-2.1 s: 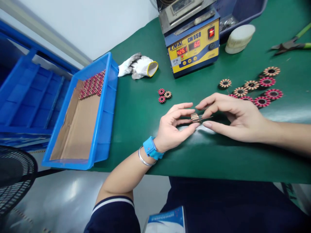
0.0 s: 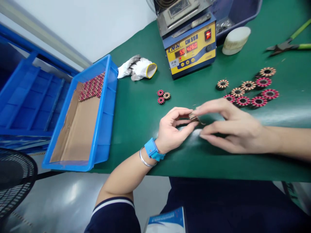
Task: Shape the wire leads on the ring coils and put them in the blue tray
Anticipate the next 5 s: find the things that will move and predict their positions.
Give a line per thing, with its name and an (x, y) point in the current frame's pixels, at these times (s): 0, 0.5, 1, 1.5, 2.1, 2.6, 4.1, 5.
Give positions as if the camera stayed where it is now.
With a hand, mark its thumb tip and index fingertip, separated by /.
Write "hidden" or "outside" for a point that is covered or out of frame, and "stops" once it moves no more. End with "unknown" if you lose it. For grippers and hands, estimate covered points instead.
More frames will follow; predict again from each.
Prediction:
copper-wound ring coil: (193, 116) (196, 119) (196, 119) (194, 119) (193, 124) (189, 129) (181, 122) (180, 121)
left hand: (201, 126)/(194, 115) (204, 130)/(198, 116) (204, 130)/(198, 117) (202, 130)/(194, 115) (206, 135)/(193, 115) (198, 138)/(197, 131) (197, 120)/(191, 123) (198, 118)/(190, 121)
right hand: (204, 136)/(204, 139) (201, 120)/(204, 123) (204, 117)/(207, 121) (207, 120)/(199, 120) (205, 124)/(204, 125) (206, 129)/(202, 130) (202, 116)/(199, 117) (201, 123)/(188, 119)

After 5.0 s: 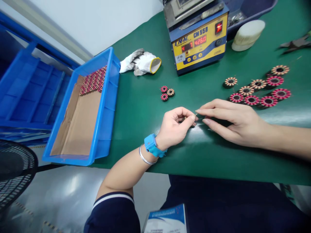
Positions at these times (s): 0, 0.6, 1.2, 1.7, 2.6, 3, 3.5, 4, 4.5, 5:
copper-wound ring coil: (184, 119) (184, 120) (186, 121) (189, 125) (189, 125) (190, 126) (188, 125) (192, 131) stops
left hand: (203, 117)/(194, 119) (202, 119)/(195, 122) (205, 122)/(197, 124) (204, 125)/(199, 129) (213, 128)/(200, 129) (206, 128)/(200, 131) (205, 126)/(199, 129) (203, 130)/(202, 135) stops
right hand: (206, 121)/(193, 117) (206, 123)/(200, 122) (206, 122)/(200, 120) (205, 125)/(208, 130) (210, 125)/(201, 127) (207, 127)/(206, 129) (208, 125)/(205, 122) (202, 125)/(215, 136) (201, 126)/(211, 134) (204, 124)/(211, 130)

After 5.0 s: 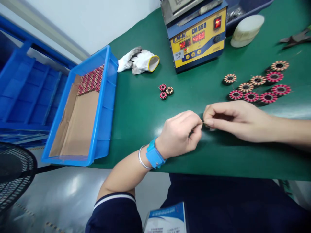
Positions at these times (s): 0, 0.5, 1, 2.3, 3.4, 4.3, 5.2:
copper-wound ring coil: (192, 131) (191, 129) (189, 125) (191, 127) (194, 113) (190, 108) (195, 113)
left hand: (201, 126)/(200, 133) (201, 125)/(200, 132) (206, 126)/(199, 130) (203, 125)/(199, 133) (200, 114)/(188, 98) (196, 114)/(184, 93) (202, 120)/(190, 96)
right hand: (203, 121)/(210, 128) (206, 124)/(208, 127) (210, 127)/(205, 130) (210, 127)/(217, 131) (218, 99)/(222, 107) (216, 103)/(220, 112) (214, 107)/(217, 105)

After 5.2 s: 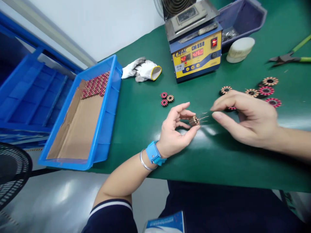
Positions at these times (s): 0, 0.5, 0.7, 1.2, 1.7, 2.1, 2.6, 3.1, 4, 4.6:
copper-wound ring coil: (194, 121) (200, 127) stops
pink-wound ring coil: (164, 103) (164, 103) (164, 103) (180, 113) (197, 125) (198, 124) (200, 125) stops
left hand: (201, 128)/(190, 104) (203, 132)/(201, 112) (171, 110)/(164, 100) (185, 118)/(179, 111) (201, 134)/(199, 123) (205, 135)/(197, 122) (208, 138)/(198, 123) (207, 135)/(198, 123) (212, 140)/(197, 124) (211, 139)/(199, 126)
right hand: (212, 117)/(214, 114) (208, 125)/(208, 111) (197, 133)/(188, 110) (203, 135)/(195, 121) (203, 129)/(200, 129) (213, 115)/(218, 120) (208, 126)/(210, 128) (211, 117)/(213, 121) (208, 134)/(205, 132) (205, 126)/(206, 129)

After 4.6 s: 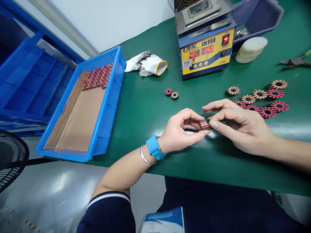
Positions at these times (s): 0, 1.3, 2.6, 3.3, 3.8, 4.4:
left hand: (216, 138)/(204, 124) (210, 132)/(209, 114) (212, 135)/(207, 121) (210, 130)/(204, 121) (212, 133)/(208, 120) (211, 132)/(209, 121)
right hand: (210, 125)/(210, 128) (210, 125)/(211, 127) (219, 122)/(227, 128) (219, 118)/(220, 117) (212, 123)/(213, 125) (211, 124)/(210, 125)

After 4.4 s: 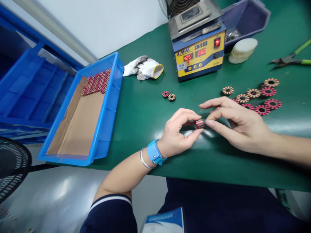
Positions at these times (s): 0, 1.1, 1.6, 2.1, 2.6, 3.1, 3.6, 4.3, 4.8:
pink-wound ring coil: (200, 124) (198, 123) (195, 132) (190, 131) (190, 131) (189, 128) (185, 124) (185, 125) (187, 128)
left hand: (207, 132)/(204, 121) (207, 131)/(198, 121) (204, 140)/(204, 131) (207, 137)/(201, 136) (202, 135)/(200, 137) (204, 130)/(199, 132) (201, 123)/(194, 126) (208, 125)/(195, 127) (205, 130)/(198, 131)
right hand: (207, 124)/(206, 125) (210, 125)/(204, 125) (210, 134)/(208, 134) (210, 135)/(209, 136) (212, 131)/(211, 135) (207, 127)/(208, 131) (204, 126)/(195, 124) (205, 127)/(196, 125) (206, 128)/(207, 133)

